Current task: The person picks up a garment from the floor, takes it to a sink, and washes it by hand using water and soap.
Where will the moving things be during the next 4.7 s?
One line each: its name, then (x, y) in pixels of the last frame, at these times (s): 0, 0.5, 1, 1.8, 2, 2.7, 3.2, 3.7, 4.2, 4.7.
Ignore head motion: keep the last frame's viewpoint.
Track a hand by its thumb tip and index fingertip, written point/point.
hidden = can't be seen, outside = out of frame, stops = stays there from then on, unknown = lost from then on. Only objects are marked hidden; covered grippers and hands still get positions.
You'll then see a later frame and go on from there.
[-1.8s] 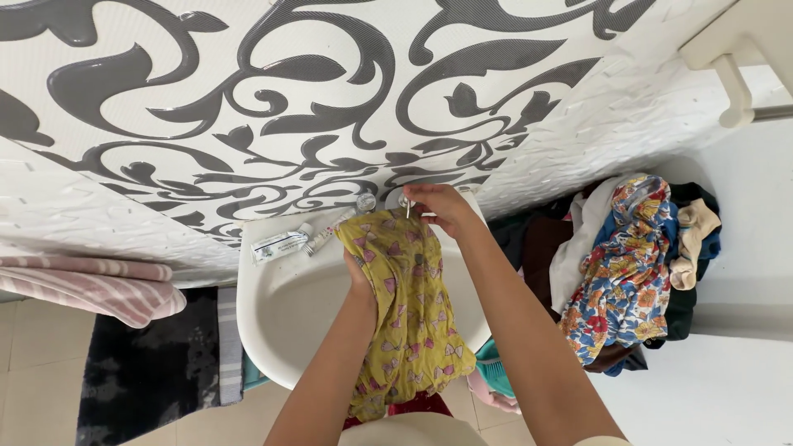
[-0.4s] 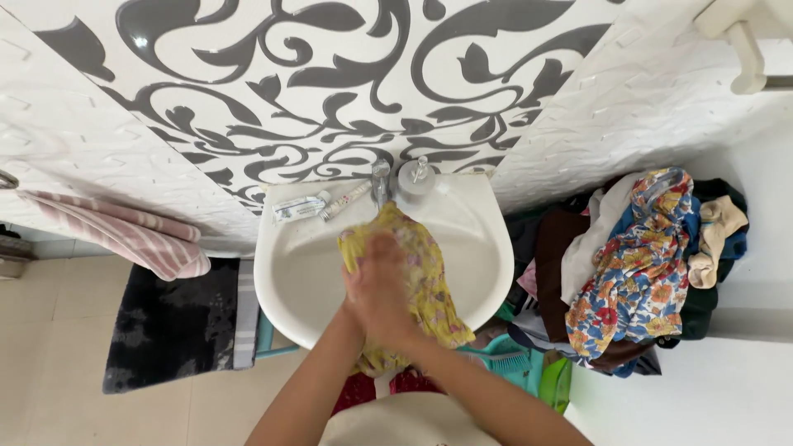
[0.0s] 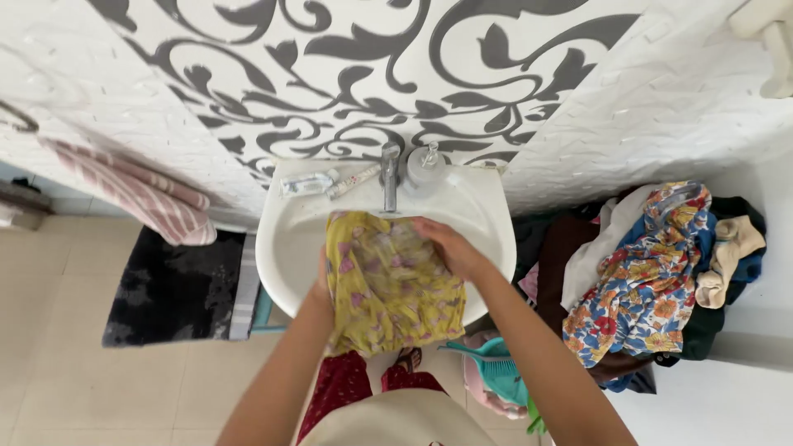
yellow patterned garment: (393, 285) (403, 295) (392, 320) (385, 286) (386, 286) (383, 290) (385, 304) (390, 319) (391, 302) (394, 279)
left hand: (342, 229)/(384, 233) (393, 244)/(401, 256) (387, 247)/(402, 252) (390, 175)/(395, 153) (389, 176)/(393, 156) (380, 214)/(390, 184) (369, 223)/(390, 233) (383, 233)/(394, 240) (386, 229)/(395, 244) (380, 233)/(378, 221)
right hand: (423, 221)/(406, 229) (414, 219)/(418, 219) (386, 219)/(396, 215) (401, 221)/(390, 223) (404, 220)/(393, 220) (403, 216)/(393, 212) (381, 230)/(394, 212) (381, 229)/(388, 216) (410, 214)/(411, 223) (427, 215)/(430, 218)

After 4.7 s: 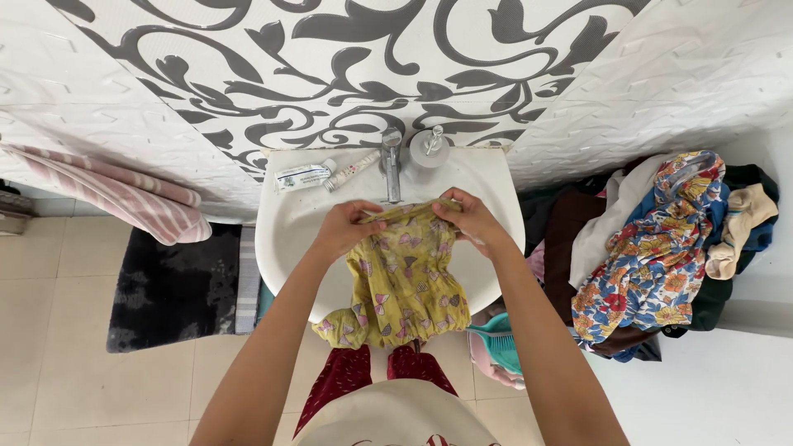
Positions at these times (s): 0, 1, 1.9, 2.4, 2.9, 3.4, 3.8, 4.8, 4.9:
yellow patterned garment: (400, 275) (402, 279) (397, 275) (394, 300) (391, 311) (368, 310) (372, 315) (390, 298) (396, 298)
left hand: (383, 228)/(380, 215) (390, 212)/(397, 224) (370, 233)/(373, 238) (380, 238)/(396, 237) (375, 225)/(386, 227) (381, 222)/(391, 227) (398, 217)/(408, 231) (412, 205)/(426, 195) (418, 204)/(432, 209)
right hand: (432, 207)/(434, 209) (428, 186)/(433, 191) (441, 209)/(430, 199) (390, 202)/(388, 216) (378, 218)/(377, 231) (371, 223)/(367, 229) (387, 218)/(386, 225) (413, 207)/(422, 203) (426, 201)/(435, 197)

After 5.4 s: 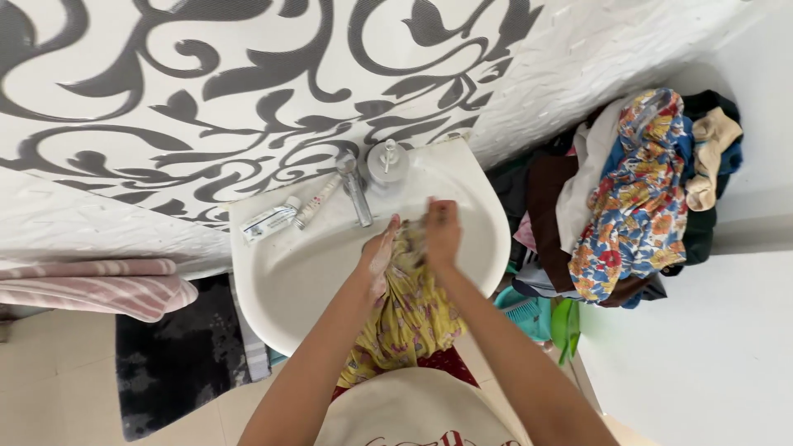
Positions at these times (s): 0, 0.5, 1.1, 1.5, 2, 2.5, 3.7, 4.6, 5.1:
yellow patterned garment: (404, 304) (392, 305) (382, 315) (383, 324) (384, 322) (387, 308) (381, 304) (395, 304) (414, 306)
left hand: (395, 218)/(398, 230) (407, 234)/(406, 213) (359, 195)/(355, 163) (344, 186)/(350, 163) (342, 192)/(351, 167) (385, 284)/(360, 268) (362, 243)/(359, 244) (374, 267)/(378, 271) (383, 232)/(374, 237)
right hand: (432, 200)/(433, 209) (435, 211)/(413, 210) (390, 212)/(385, 244) (379, 236)/(372, 235) (355, 242)/(360, 249) (363, 223)/(354, 232) (339, 225)/(349, 226) (387, 234)/(389, 252) (396, 279)/(402, 275)

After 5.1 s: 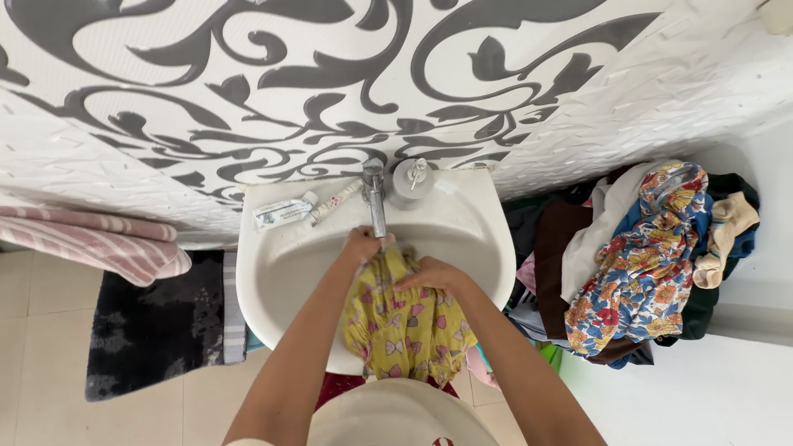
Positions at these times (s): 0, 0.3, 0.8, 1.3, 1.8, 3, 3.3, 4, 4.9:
yellow patterned garment: (406, 317) (407, 312) (407, 307) (403, 312) (395, 313) (419, 295) (419, 284) (392, 289) (389, 320)
left hand: (391, 236)/(380, 239) (374, 236)/(374, 230) (381, 255)/(381, 280) (396, 276)/(394, 249) (358, 258)/(366, 264) (378, 256)/(374, 241) (357, 264)/(357, 240) (380, 237)/(381, 227) (394, 248)/(391, 254)
right hand: (396, 287)/(401, 284) (396, 269)/(394, 260) (391, 253)/(406, 240) (383, 239)/(380, 252) (374, 246)/(369, 251) (424, 259)/(414, 266) (421, 258)/(416, 269) (377, 262)/(379, 245) (386, 274)/(387, 247)

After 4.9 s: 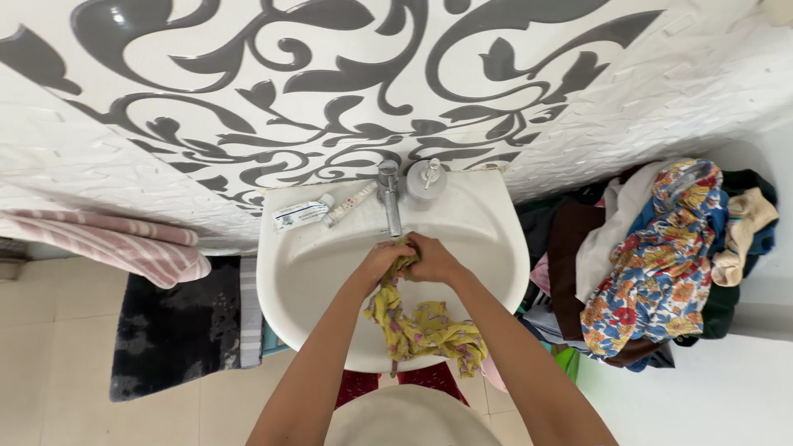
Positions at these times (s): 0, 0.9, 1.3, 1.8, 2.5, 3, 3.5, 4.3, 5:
yellow patterned garment: (409, 320) (422, 299) (433, 315) (428, 318) (447, 301) (475, 361) (422, 323) (436, 306) (434, 318)
left hand: (413, 249)/(410, 256) (369, 264)/(376, 237) (387, 291)/(411, 254) (384, 309)/(384, 294) (412, 288)/(420, 274) (491, 385)/(502, 350) (368, 280)/(382, 248) (367, 266)/(384, 241) (390, 270)/(386, 258)
right hand: (406, 275)/(406, 249) (403, 266)/(399, 268) (400, 308)/(397, 295) (399, 308)/(402, 276) (431, 261)/(436, 245) (421, 318)/(434, 303) (384, 283)/(389, 270) (399, 264)/(398, 259) (393, 273)/(403, 260)

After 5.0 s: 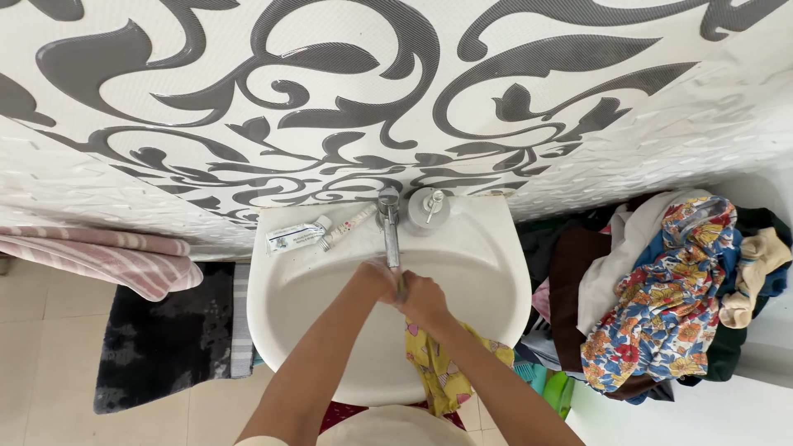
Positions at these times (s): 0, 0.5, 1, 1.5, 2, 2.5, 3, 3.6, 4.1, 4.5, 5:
yellow patterned garment: (436, 349) (425, 343) (431, 344) (430, 362) (419, 362) (418, 359) (419, 411) (405, 366) (409, 354) (418, 368) (453, 406)
left hand: (391, 296)/(388, 282) (362, 235)/(363, 211) (380, 255)/(397, 224) (389, 312)/(408, 301) (377, 315)/(383, 302) (372, 328)/(368, 308) (387, 332)/(420, 335) (393, 298)/(400, 288) (365, 305)/(371, 296) (392, 321)/(408, 271) (395, 343)/(444, 328)
right hand: (394, 300)/(405, 286) (374, 284)/(396, 275) (404, 293)/(395, 296) (404, 326)/(386, 340) (383, 334)/(396, 334) (392, 329)/(399, 292) (384, 363)/(380, 360) (382, 322)/(401, 324) (389, 318)/(409, 288) (397, 325)/(413, 289) (421, 362)/(398, 359)

